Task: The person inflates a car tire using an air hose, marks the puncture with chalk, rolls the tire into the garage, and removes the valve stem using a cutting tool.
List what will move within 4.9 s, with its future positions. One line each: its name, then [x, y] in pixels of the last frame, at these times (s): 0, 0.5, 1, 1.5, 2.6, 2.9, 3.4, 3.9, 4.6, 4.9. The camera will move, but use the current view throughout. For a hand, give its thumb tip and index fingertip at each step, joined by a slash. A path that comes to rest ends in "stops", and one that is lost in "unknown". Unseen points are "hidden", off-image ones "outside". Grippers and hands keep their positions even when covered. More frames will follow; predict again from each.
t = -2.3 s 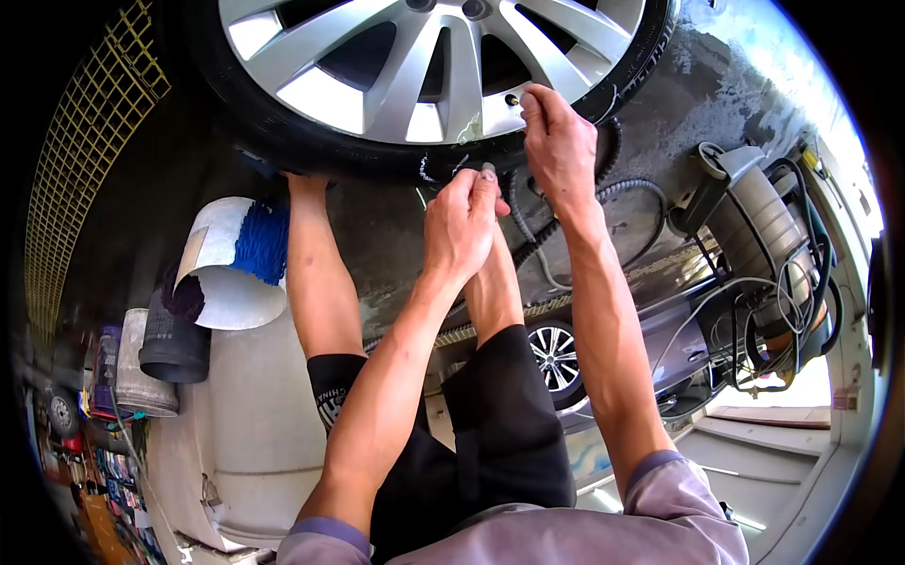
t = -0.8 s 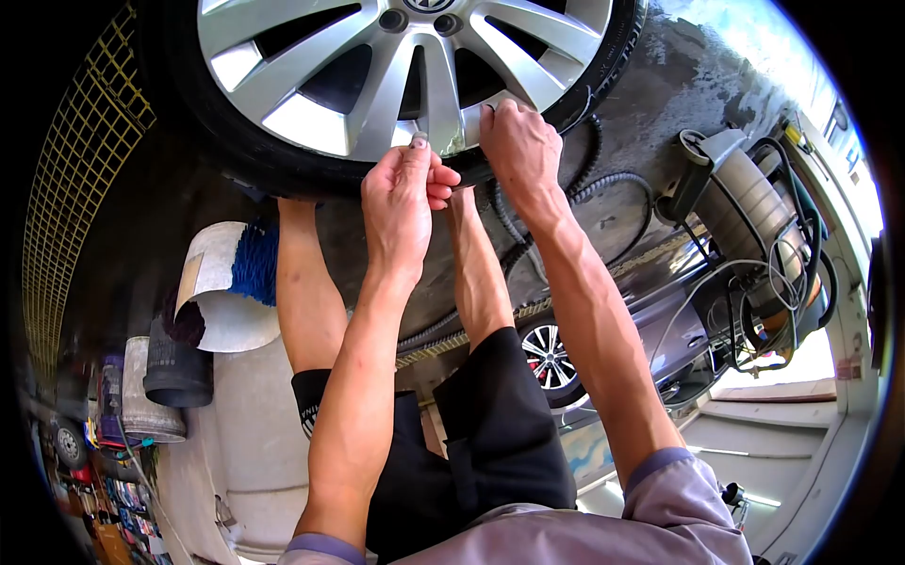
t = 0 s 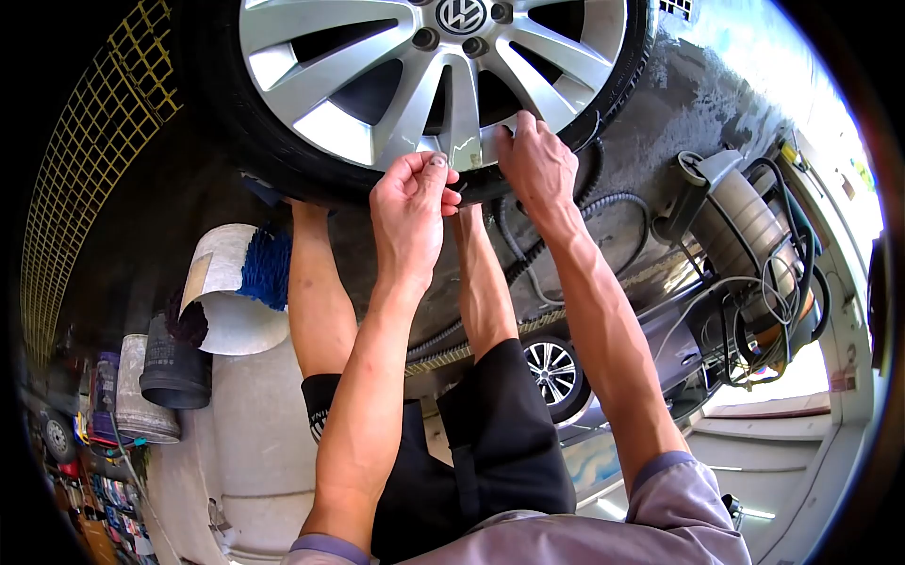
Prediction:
car wheel with black tire and silver rim: [436, 49] [436, 49] [425, 24] [388, 136] hidden hidden hidden hidden hidden hidden
left hand: [443, 159]/[451, 161] [425, 162]/[434, 150] [434, 268]/[438, 256] [479, 284]/[495, 286] [97, 450]/[92, 418] [69, 465]/[65, 446] unknown
right hand: [506, 137]/[522, 140] [501, 129]/[519, 130] [434, 85]/[459, 103] [430, 111]/[541, 116] unknown

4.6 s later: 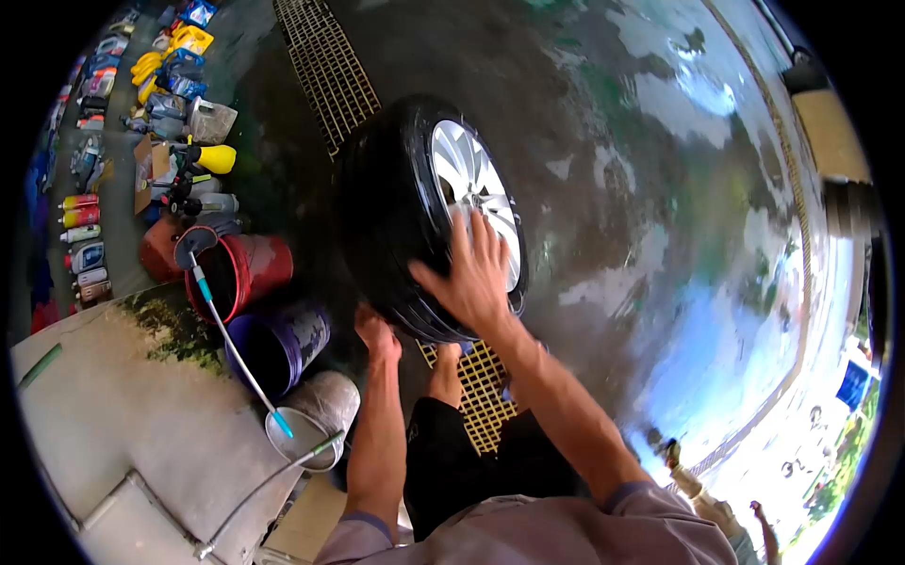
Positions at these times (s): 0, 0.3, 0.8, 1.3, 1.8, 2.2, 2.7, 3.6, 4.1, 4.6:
car wheel with black tire and silver rim: [428, 219] [336, 119] [323, 3] outside outside outside outside hidden hidden hidden
left hand: [369, 305]/[375, 300] [294, 157]/[306, 154] [306, 80]/[319, 82] [265, 2]/[273, 3] outside outside outside unknown
right hand: [418, 270]/[462, 209] [368, 159]/[402, 104] [338, 26]/outside outside outside outside outside unknown

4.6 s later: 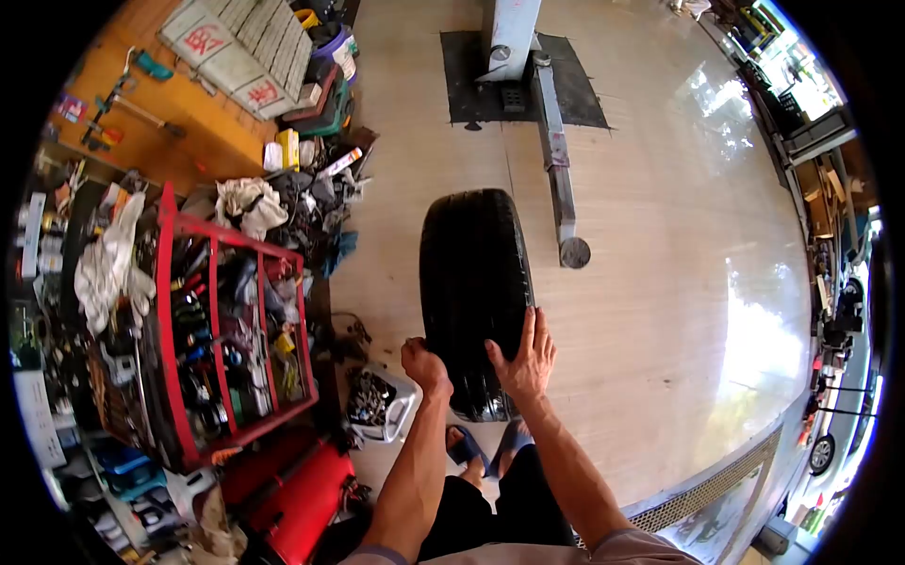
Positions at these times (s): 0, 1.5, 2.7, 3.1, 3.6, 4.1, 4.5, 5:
car wheel with black tire and silver rim: [477, 299] [419, 18] outside outside outside outside outside outside
left hand: [410, 337]/[424, 338] [376, 41]/[381, 45] outside outside outside outside outside outside
right hand: [487, 341]/[532, 308] outside outside outside outside outside outside outside

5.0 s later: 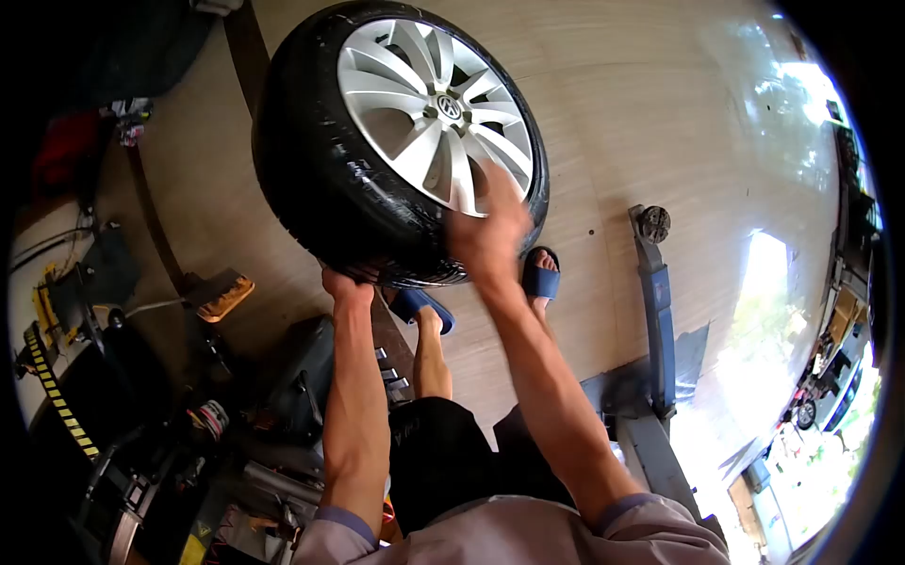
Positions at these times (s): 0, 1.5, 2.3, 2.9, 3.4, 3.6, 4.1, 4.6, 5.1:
car wheel with black tire and silver rim: [403, 141] [421, 186] stops
small black valve cap: [380, 40] [380, 40] hidden hidden hidden hidden hidden hidden [396, 274]
left hand: [332, 248]/[343, 227] [492, 314]/[492, 317] [459, 290]/[463, 292] [464, 287]/[466, 281] [462, 280]/[467, 280] [464, 288]/[465, 276] [460, 282]/[464, 280] [458, 279]/[461, 279] [400, 280]/[400, 274]
right hand: [448, 190]/[477, 162] [509, 192]/[525, 181] [365, 165]/[380, 167] [360, 167]/[371, 158] [357, 172]/[368, 161] [357, 171]/[369, 163] [358, 170]/[369, 162] [361, 168]/[369, 158] [416, 262]/[421, 287]

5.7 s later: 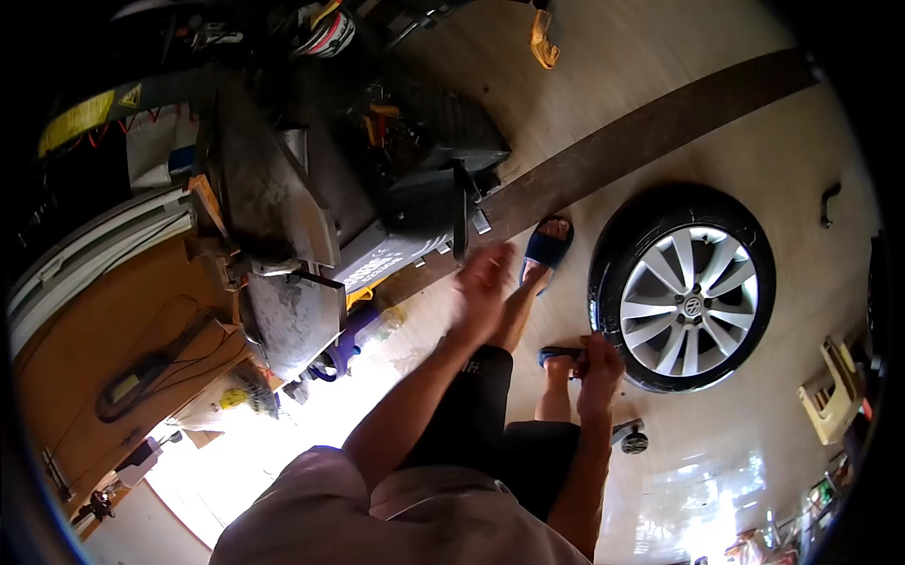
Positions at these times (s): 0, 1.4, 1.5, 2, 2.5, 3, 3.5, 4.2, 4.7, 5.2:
red-handled valve tool: hidden hidden hidden hidden hidden [696, 381] [702, 299] [709, 245] stops
left hand: [507, 257]/[510, 251] [511, 337]/[507, 317] [518, 346]/[514, 325] [519, 348]/[519, 337] [526, 348]/[527, 337] [578, 370]/[577, 357] [654, 318]/[648, 315] [646, 354]/[648, 343] [651, 352]/[657, 339] [658, 339]/[661, 329]
right hand: [600, 331]/[586, 349] [380, 91]/[377, 85] [386, 95]/[382, 88] [349, 103]/[348, 101] [370, 84]/[374, 83] [740, 368]/[728, 363] [700, 296]/[697, 293] [709, 247]/[707, 244] stops

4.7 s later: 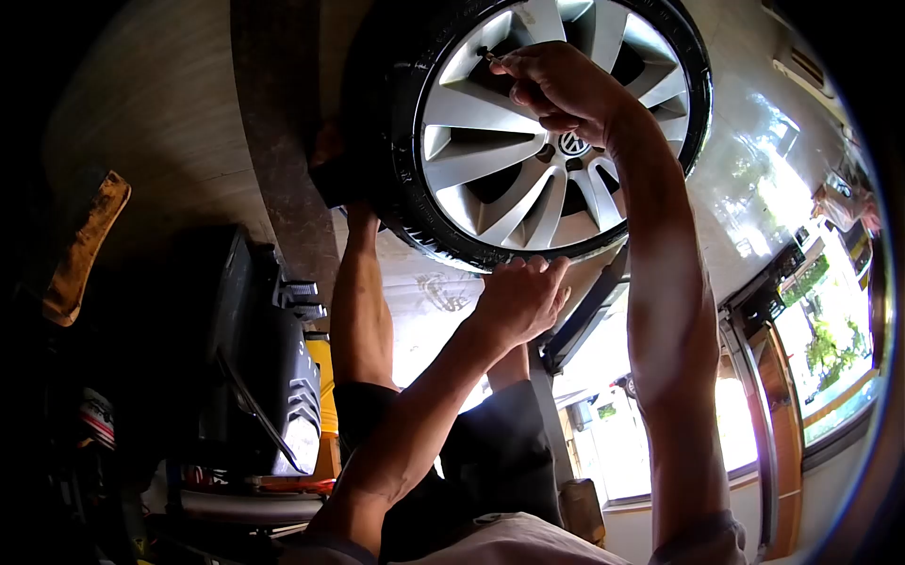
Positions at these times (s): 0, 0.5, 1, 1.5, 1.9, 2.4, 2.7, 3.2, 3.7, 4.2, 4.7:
red-handled valve tool: [501, 62] [496, 63] [500, 62] [496, 61] [502, 64] [500, 60] [498, 58] [498, 65] [519, 75] stops
left hand: [562, 293]/[558, 261] [556, 277]/[551, 248] [552, 259]/[546, 229] [542, 240]/[537, 215] [531, 240]/[531, 212] [526, 233]/[530, 207] [522, 208]/[521, 187] [496, 91]/[505, 102] [507, 53]/[510, 58] [477, 59]/[474, 55] [489, 62]/[482, 60]
right hand: [508, 58]/[498, 78] [513, 61]/[492, 74] [497, 71]/[507, 68] [508, 78]/[510, 65] [505, 67]/[510, 76] [521, 74]/[523, 73] [518, 59]/[524, 65] [502, 66]/[510, 33] [534, 68]/[548, 35] [541, 57]/[557, 50] [542, 70]/[558, 65]

